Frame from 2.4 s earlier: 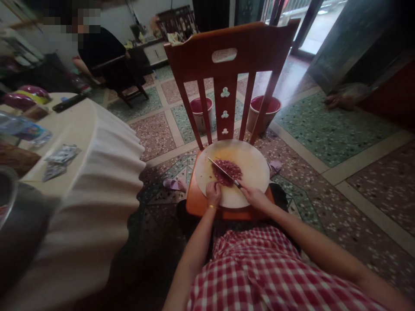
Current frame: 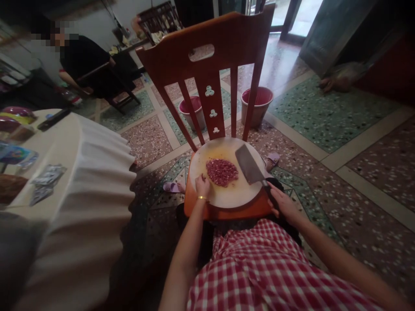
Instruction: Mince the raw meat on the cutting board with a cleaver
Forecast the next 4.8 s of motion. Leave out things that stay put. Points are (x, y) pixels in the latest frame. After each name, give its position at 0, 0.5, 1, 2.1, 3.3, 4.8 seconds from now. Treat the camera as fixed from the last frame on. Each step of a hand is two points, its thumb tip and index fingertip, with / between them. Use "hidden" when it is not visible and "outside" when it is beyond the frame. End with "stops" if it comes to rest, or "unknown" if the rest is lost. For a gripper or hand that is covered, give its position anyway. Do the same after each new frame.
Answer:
steel cleaver with black handle: (251, 167) (221, 166) (217, 172) (218, 175) (218, 165) (214, 173)
left hand: (207, 179)/(205, 174) (221, 178)/(221, 170) (211, 187)/(213, 183) (204, 189)/(206, 185) (206, 189)/(208, 185) (207, 189)/(210, 185)
right hand: (269, 190)/(265, 182) (240, 184)/(235, 176) (235, 186)/(230, 176) (238, 191)/(232, 182) (237, 178)/(233, 173) (233, 187)/(228, 178)

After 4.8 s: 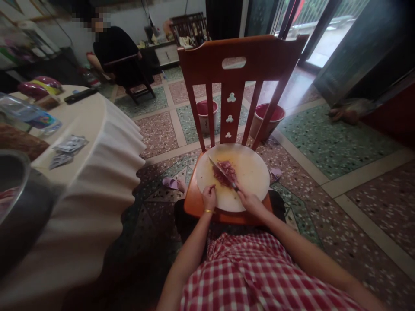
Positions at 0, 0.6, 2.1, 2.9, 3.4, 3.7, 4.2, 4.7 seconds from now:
steel cleaver with black handle: (224, 174) (220, 164) (227, 161) (228, 171) (228, 164) (226, 173) (226, 177) (226, 179)
left hand: (213, 189)/(216, 186) (213, 189)/(216, 186) (214, 170)/(215, 166) (214, 187)/(217, 182) stops
right hand: (241, 190)/(237, 181) (240, 192)/(237, 180) (246, 164)/(244, 165) (242, 189)/(240, 177) (244, 189)/(241, 176) (240, 193)/(236, 181) (238, 195)/(236, 184) (238, 194)/(235, 185)

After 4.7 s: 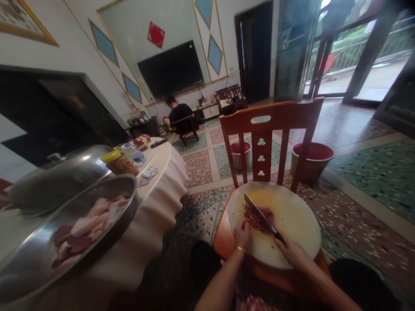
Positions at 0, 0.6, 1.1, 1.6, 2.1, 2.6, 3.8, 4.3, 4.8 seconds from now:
steel cleaver with black handle: (261, 216) (261, 215) (260, 213) (260, 215) (262, 217) (265, 218) (260, 203) (261, 187) (254, 211)
left hand: (248, 220)/(250, 220) (261, 211)/(260, 221) (263, 212)/(261, 219) (259, 212)/(261, 218) unknown
right hand: (277, 237)/(273, 225) (279, 242)/(276, 227) (207, 241)/(207, 238) (200, 246)/(200, 248) (275, 225)/(268, 219) (358, 272)/(357, 258) (281, 235)/(275, 217) (274, 222)/(273, 206) (269, 229)/(264, 215)

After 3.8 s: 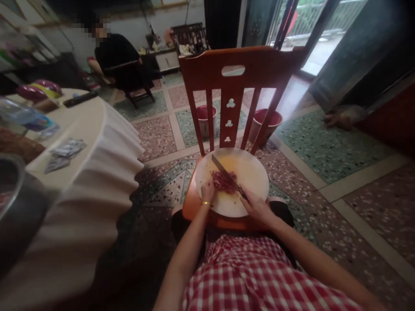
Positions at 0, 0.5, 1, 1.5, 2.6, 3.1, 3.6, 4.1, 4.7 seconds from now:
steel cleaver with black handle: (226, 174) (227, 157) (219, 181) (221, 166) (221, 163) (233, 178) (232, 160) (229, 181) (238, 165)
left hand: (212, 179)/(216, 184) (212, 191)/(216, 192) (212, 191)/(216, 192) (212, 191)/(217, 193) stops
right hand: (242, 199)/(239, 184) (238, 189)/(237, 174) (233, 195)/(229, 183) (235, 195)/(231, 181) (236, 196)/(233, 182) (247, 194)/(243, 182) (244, 193)/(242, 179) (243, 198)/(239, 185) (249, 191)/(247, 178)

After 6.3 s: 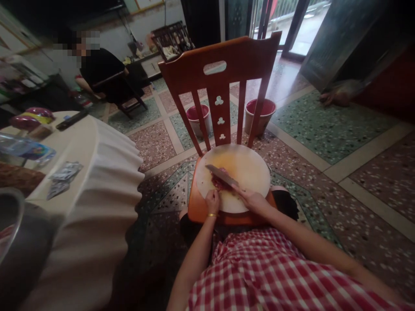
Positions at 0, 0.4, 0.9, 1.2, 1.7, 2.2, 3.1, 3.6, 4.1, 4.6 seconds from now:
steel cleaver with black handle: (224, 177) (221, 163) (220, 179) (217, 179) (218, 177) (216, 167) (215, 164) (215, 162) (216, 202) (227, 175)
left hand: (215, 191)/(219, 193) (216, 192)/(220, 195) (213, 193)/(217, 193) (211, 193)/(212, 189) (208, 195)/(209, 191) (209, 195)/(210, 191) (210, 194)/(211, 190) (210, 194)/(211, 191) (196, 194)/(197, 191) (206, 193)/(206, 190)
right hand: (240, 196)/(233, 187) (239, 193)/(233, 177) (235, 192)/(230, 180) (232, 195)/(226, 183) (232, 195)/(226, 183) (233, 192)/(228, 179) unknown

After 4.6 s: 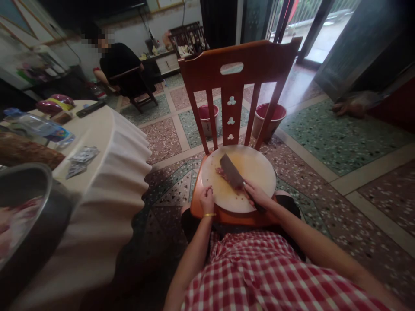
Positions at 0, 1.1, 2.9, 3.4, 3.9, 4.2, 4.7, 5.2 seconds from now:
steel cleaver with black handle: (233, 174) (224, 157) (231, 159) (235, 169) (234, 166) (230, 175) (248, 214) (237, 193)
left hand: (210, 190)/(210, 186) (218, 189)/(219, 186) (218, 190)/(220, 186) (218, 190)/(220, 186) (219, 190)/(221, 186) (218, 189)/(220, 186) (207, 188)/(208, 185) (210, 191)/(211, 188)
right hand: (244, 186)/(241, 180) (241, 185)/(237, 172) (246, 185)/(242, 172) (249, 183)/(244, 173) (247, 186)/(242, 176) (242, 191)/(237, 181) (278, 221)/(269, 213) (262, 194)/(254, 189)

